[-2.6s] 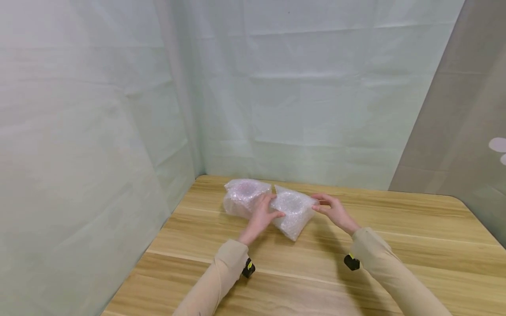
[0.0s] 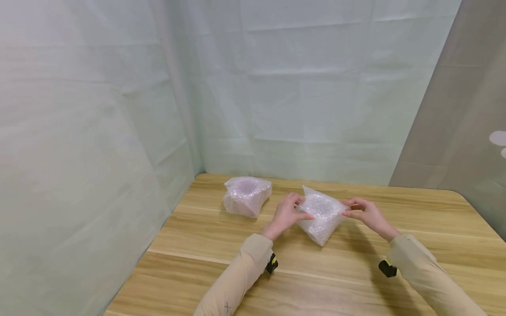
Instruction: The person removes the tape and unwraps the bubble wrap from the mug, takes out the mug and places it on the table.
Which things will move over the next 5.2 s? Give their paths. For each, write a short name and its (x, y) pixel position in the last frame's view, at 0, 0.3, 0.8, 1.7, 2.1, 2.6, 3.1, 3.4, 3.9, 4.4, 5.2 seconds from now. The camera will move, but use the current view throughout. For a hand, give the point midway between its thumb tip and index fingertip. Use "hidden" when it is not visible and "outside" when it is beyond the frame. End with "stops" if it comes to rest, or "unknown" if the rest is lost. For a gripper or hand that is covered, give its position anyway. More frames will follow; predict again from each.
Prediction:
left hand: (302, 210) (304, 210) (309, 210) (311, 211) (311, 211) (311, 211) (310, 209) (306, 206) (304, 213) (308, 221) (310, 220)
right hand: (334, 210) (338, 210) (343, 210) (346, 203) (336, 201) (331, 204) stops

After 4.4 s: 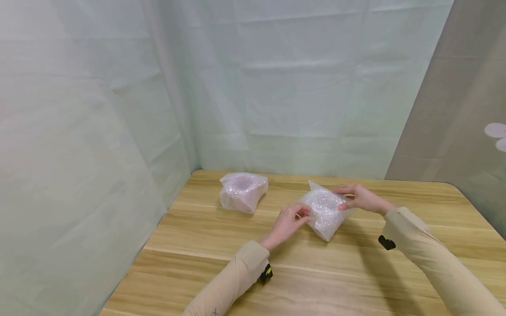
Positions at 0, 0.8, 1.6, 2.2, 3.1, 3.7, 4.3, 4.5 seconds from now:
left hand: (304, 216) (306, 216) (305, 212) (304, 212) (305, 217) (305, 213) (307, 205) (304, 201)

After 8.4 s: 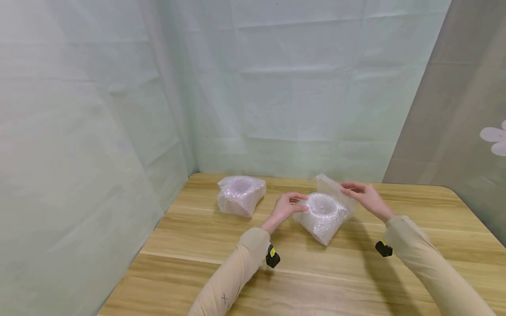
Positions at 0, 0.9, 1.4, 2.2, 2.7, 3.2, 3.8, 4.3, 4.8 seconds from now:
right hand: (335, 188) (348, 187) (358, 186) (346, 194) (336, 200) (332, 204) (328, 209) stops

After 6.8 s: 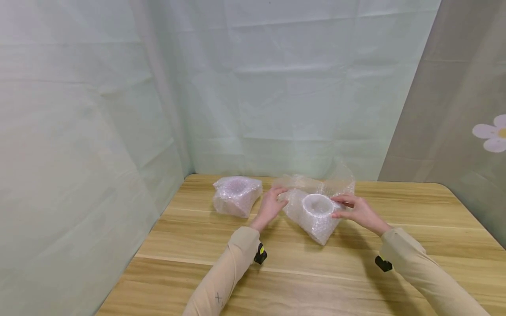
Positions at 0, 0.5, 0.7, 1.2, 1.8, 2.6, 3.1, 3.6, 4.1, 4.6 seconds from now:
left hand: (279, 195) (277, 194) (278, 193) (288, 193) (300, 204) stops
right hand: (324, 208) (324, 208) (324, 208) (324, 208) (324, 208) (324, 207) (325, 203) (320, 197) stops

